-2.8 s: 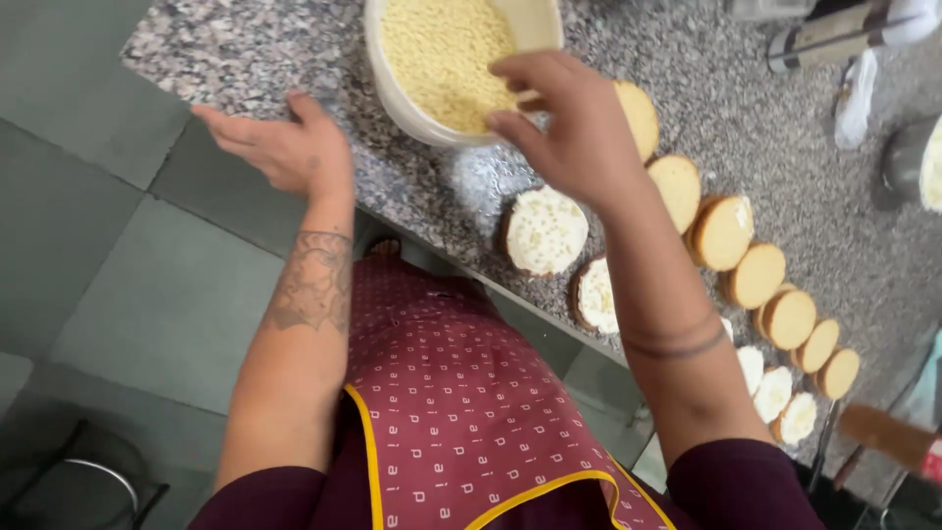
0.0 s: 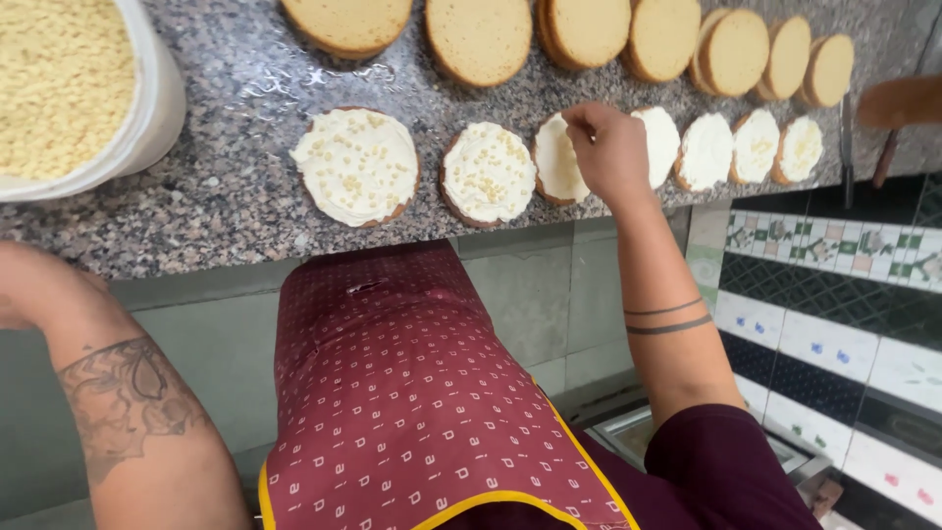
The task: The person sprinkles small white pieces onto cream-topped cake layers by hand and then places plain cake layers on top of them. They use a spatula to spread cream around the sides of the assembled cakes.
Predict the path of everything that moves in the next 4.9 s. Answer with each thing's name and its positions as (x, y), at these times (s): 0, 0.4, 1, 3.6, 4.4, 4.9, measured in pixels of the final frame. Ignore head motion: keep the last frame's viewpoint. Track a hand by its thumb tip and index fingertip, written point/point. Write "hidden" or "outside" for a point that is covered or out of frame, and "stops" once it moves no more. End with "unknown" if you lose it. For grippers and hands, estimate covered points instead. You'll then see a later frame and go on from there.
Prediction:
right hand: (573, 127)/(571, 116) (585, 107)/(577, 100) (12, 170)/outside (601, 161)/(599, 150) (586, 141)/(584, 133) (587, 150)/(588, 142)

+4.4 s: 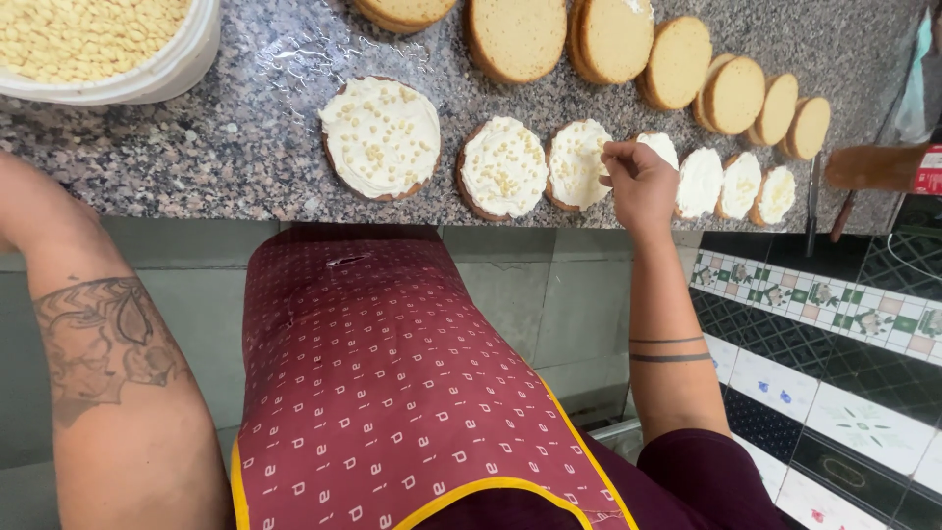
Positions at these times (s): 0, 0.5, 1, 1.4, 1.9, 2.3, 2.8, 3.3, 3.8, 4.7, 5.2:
right hand: (608, 157)/(606, 149) (608, 165)/(609, 157) (623, 148)/(627, 137) (109, 28)/outside outside outside (688, 188)/(687, 173) (702, 172)/(699, 158) (697, 154)/(692, 144) (693, 156)/(693, 146) (722, 142)/(725, 134)

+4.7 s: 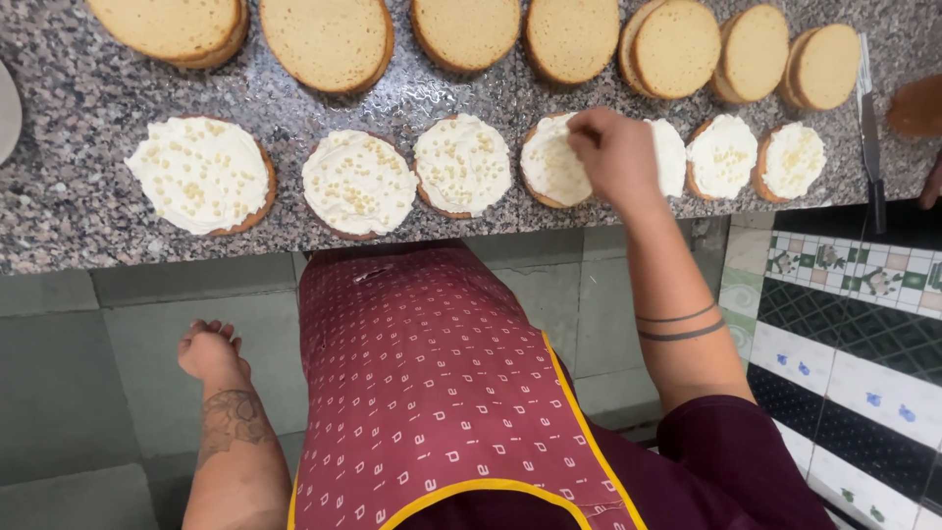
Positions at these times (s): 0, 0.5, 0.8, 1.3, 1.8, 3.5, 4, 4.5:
left hand: (197, 322)/(204, 322) (210, 318)/(212, 315) (228, 315)/(230, 313) (65, 325)/(93, 307) outside unknown
right hand: (574, 136)/(572, 124) (609, 114)/(611, 103) (612, 148)/(613, 138) (607, 85)/(609, 71) outside (671, 171)/(673, 160) (694, 165)/(693, 153) (691, 162)/(682, 151)

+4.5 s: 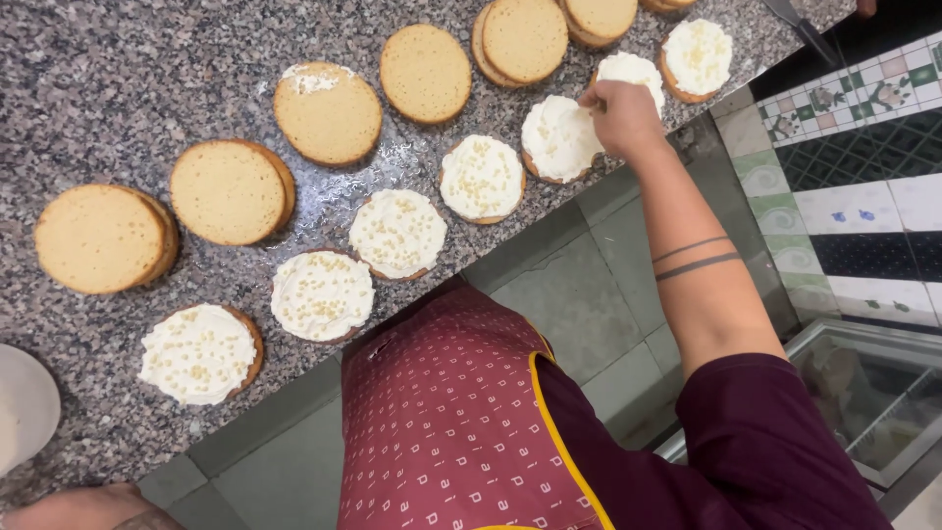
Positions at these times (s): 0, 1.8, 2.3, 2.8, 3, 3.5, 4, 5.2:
large round sponge cake layer: (99, 237) (99, 237) (99, 237) (99, 237) (99, 237) (99, 237) (81, 258) (169, 397)
right hand: (596, 111)/(583, 105) (608, 108)/(589, 96) (629, 98)/(608, 93) (646, 90)/(636, 78) (630, 87)/(625, 75) (265, 156)/(253, 134) (69, 255)/(69, 211) (165, 407)/(116, 405)

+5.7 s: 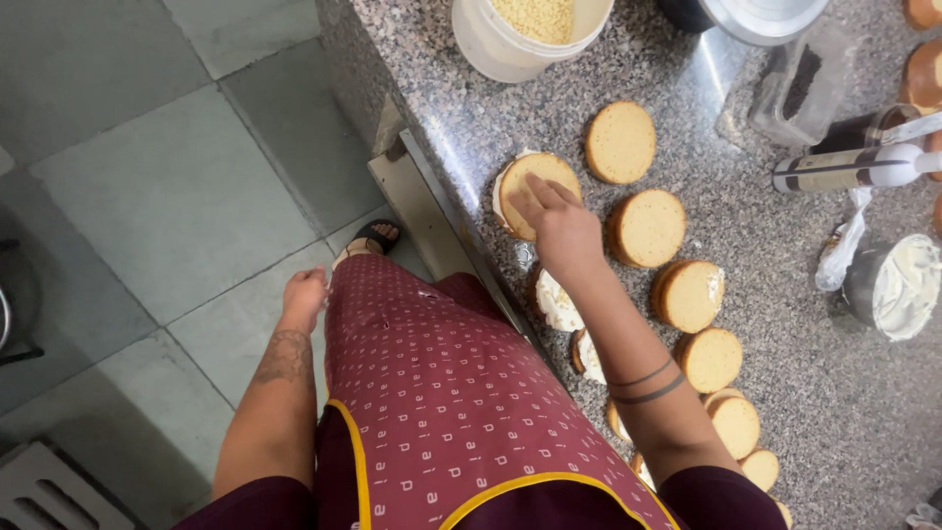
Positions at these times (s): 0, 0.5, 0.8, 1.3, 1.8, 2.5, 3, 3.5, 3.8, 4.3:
round sponge cake layer: (651, 227) (651, 227) (651, 227) (653, 225) (590, 287) (583, 286) (577, 288) stops
left hand: (321, 266)/(325, 272) (312, 286)/(311, 296) (320, 268)/(319, 275) (323, 267)/(320, 275) (350, 255)/(345, 263) (335, 279)/(330, 286) (338, 276)/(334, 284) (344, 260)/(339, 267) stops
right hand: (542, 216)/(512, 197) (556, 227)/(534, 207) (562, 227)/(569, 198) (663, 246)/(687, 253) (633, 298)/(638, 293) (584, 322)/(581, 290) (580, 322)/(559, 290) (590, 328)/(579, 301) (585, 327)/(576, 297) (713, 327)/(716, 339)

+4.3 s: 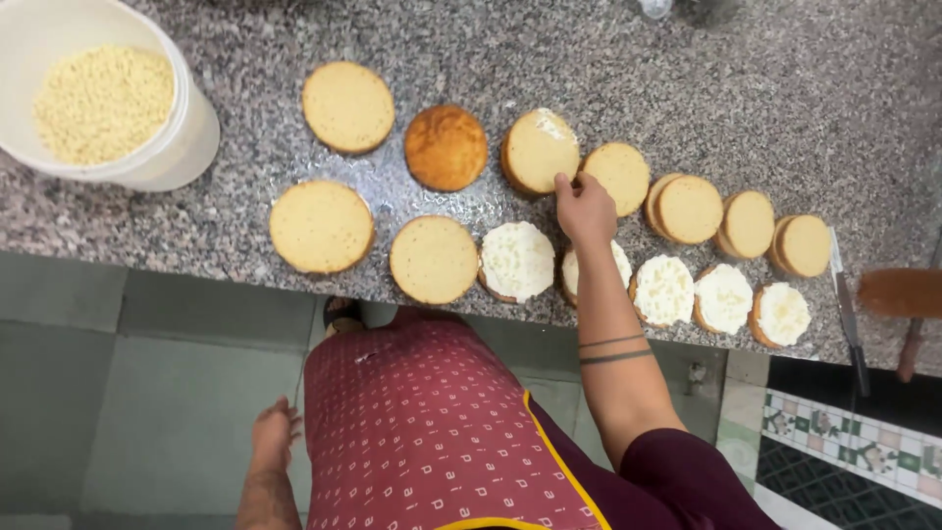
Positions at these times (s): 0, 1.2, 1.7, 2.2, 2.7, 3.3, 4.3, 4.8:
sponge cake layer with cream smear: (542, 150) (521, 263) (518, 254) (515, 254) (516, 259) (510, 259) (503, 263) (518, 261)
left hand: (282, 396)/(288, 401) (291, 362)/(295, 371) (293, 355)/(298, 360) (288, 357)/(293, 364) (287, 357)/(292, 365) (287, 353)/(292, 358) (282, 369)/(287, 375) (289, 364)/(293, 372)
right hand: (556, 176)/(576, 176) (548, 258)/(548, 242) (518, 290)/(492, 267) (503, 284)/(479, 262) (518, 274)/(524, 247) (508, 259)/(503, 228) (495, 270)/(473, 247) (540, 294)/(518, 271)

